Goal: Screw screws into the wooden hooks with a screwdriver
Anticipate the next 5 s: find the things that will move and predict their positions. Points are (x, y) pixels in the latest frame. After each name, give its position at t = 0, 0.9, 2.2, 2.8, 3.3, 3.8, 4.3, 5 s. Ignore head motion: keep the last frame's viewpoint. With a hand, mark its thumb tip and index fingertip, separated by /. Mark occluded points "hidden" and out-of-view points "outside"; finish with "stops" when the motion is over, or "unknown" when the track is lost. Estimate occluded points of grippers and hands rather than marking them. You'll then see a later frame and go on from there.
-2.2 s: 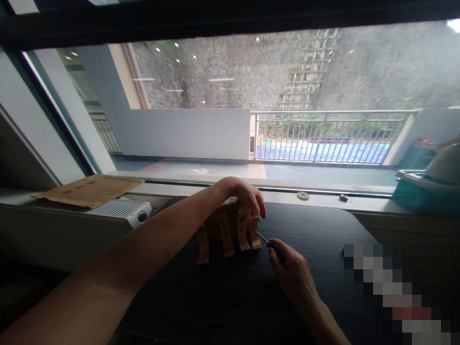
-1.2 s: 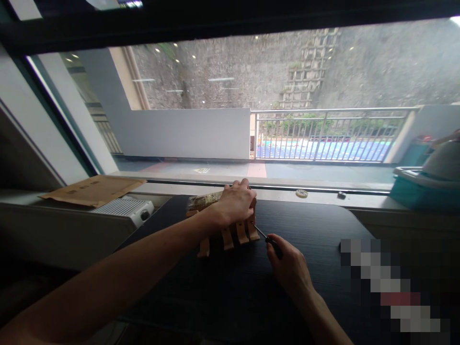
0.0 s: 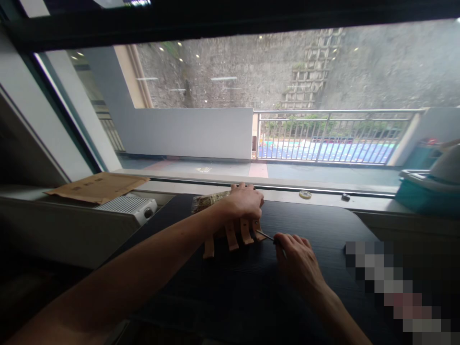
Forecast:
black-handled screwdriver: (274, 241) hidden (264, 233) (261, 232) (261, 232) (264, 234) stops
left hand: (259, 213)/(263, 205) (261, 217)/(261, 212) (268, 219)/(258, 211) (277, 203)/(263, 205) (274, 216)/(261, 211) (266, 218)/(256, 214) stops
right hand: (278, 245)/(272, 242) (256, 243)/(243, 238) (271, 244)/(263, 234) (270, 244)/(261, 231) (269, 242)/(261, 232) (265, 238)/(260, 231) (264, 240)/(260, 231) (264, 235)/(259, 230)

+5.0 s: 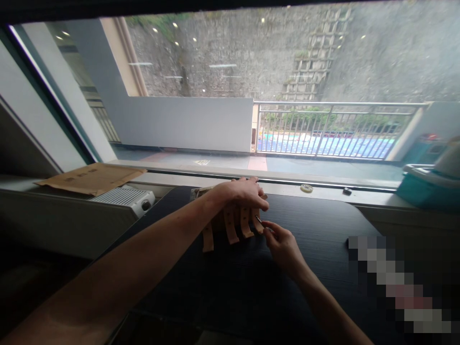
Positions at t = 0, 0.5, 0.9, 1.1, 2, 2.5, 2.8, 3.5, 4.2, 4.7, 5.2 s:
wooden hook rack: (229, 220) (230, 220) (230, 220) (230, 220) (229, 220) (229, 221) (229, 223) (229, 223) (228, 213) (231, 227) (240, 248)
black-handled screwdriver: (265, 228) (263, 227) (261, 227) (262, 227) (275, 243) (273, 234) (270, 234) (269, 233) (264, 229) (278, 225) (279, 196)
left hand: (268, 213)/(261, 207) (268, 212)/(261, 207) (268, 212)/(262, 206) (268, 211)/(262, 207) (267, 209)/(260, 205) (260, 200)/(258, 198) (264, 201)/(261, 195) (263, 202)/(261, 198) (266, 178)/(257, 175) (256, 190)/(250, 190) (229, 205)/(233, 195)
right hand: (265, 229)/(260, 224) (264, 231)/(259, 222) (264, 232)/(259, 221) (264, 232)/(258, 221) (282, 236)/(277, 242) (278, 245)/(274, 233) (274, 244)/(271, 232) (273, 244)/(271, 231) (271, 240)/(266, 226) (283, 229)/(281, 225) (279, 195)/(278, 198)

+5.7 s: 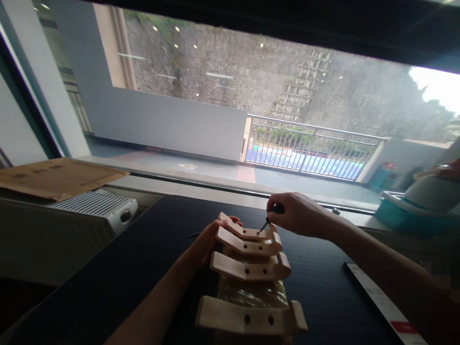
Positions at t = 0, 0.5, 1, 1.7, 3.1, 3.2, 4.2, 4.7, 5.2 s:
wooden hook rack: (250, 275) (250, 276) (251, 277) (251, 278) (251, 278) (251, 278) (251, 278) (250, 277) (262, 280)
black-handled screwdriver: (270, 218) (267, 220) (266, 218) (264, 213) (265, 215) (264, 215) (264, 215) (267, 215) (260, 215)
left hand: (229, 221)/(238, 220) (227, 215)/(238, 222) (226, 215)/(238, 222) (226, 215)/(239, 221) (225, 215)/(238, 222) (225, 215)/(238, 221) (226, 215)/(239, 222) (226, 214)/(239, 222) (217, 219)/(236, 230)
right hand: (272, 216)/(272, 220) (267, 217)/(268, 220) (260, 210)/(267, 217) (261, 203)/(266, 207) (264, 207)/(266, 211) (262, 206)/(267, 211) (261, 210)/(265, 211) (265, 212)/(272, 211) (259, 212)/(260, 213)

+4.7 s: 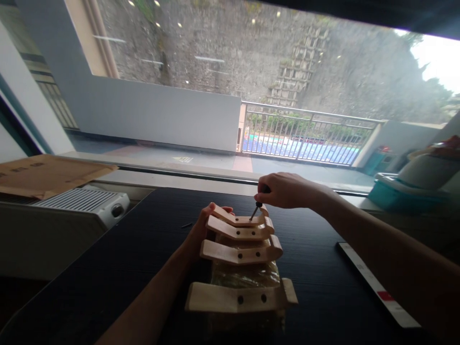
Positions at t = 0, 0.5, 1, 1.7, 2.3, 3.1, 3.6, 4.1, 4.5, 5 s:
wooden hook rack: (243, 263) (255, 264) (277, 274) (283, 288) (277, 277) (257, 250) stops
black-handled screwdriver: (259, 202) (251, 202) (246, 231) (271, 253) (281, 252) (258, 241) (254, 245) (254, 239) stops
left hand: (216, 204)/(231, 210) (207, 209)/(227, 218) (236, 253)/(247, 230) (261, 302)/(260, 248) (268, 233)/(272, 226) (235, 264)/(235, 249) (242, 269)/(238, 255) (240, 267)/(236, 252) (238, 266)/(233, 249) (238, 267)/(232, 247)
right hand: (256, 198)/(263, 198) (249, 199)/(251, 200) (252, 233)/(247, 231) (284, 250)/(276, 256) (300, 250)/(287, 256) (269, 237)/(261, 247) (258, 238)/(263, 240) (259, 234)/(256, 238) (258, 233)/(253, 233) (256, 227)/(255, 233)

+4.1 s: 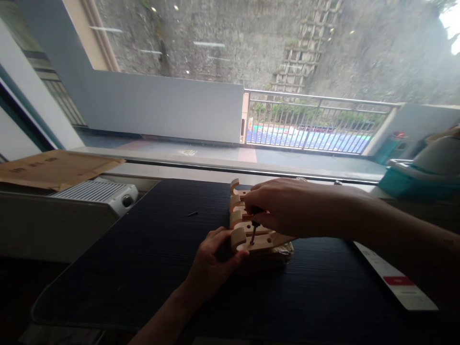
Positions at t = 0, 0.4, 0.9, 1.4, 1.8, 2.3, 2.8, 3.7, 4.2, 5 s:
right hand: (261, 219)/(258, 223) (260, 217)/(255, 218) (257, 212)/(257, 218) (258, 212)/(261, 218) (262, 214)/(261, 220) (255, 209)/(264, 214) (250, 204)/(261, 210) unknown

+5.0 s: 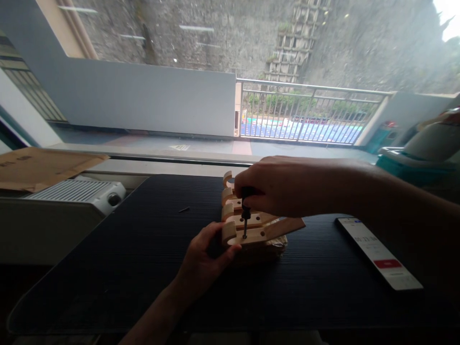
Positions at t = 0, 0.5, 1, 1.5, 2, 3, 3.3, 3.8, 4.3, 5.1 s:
right hand: (249, 202)/(252, 207) (246, 203)/(252, 206) (247, 203)/(253, 208) (254, 207)/(253, 212) (253, 208)/(253, 213) (244, 204)/(248, 208) (247, 209)/(251, 212) (246, 208)/(247, 212) (246, 212)/(246, 216) (245, 207)/(249, 213)

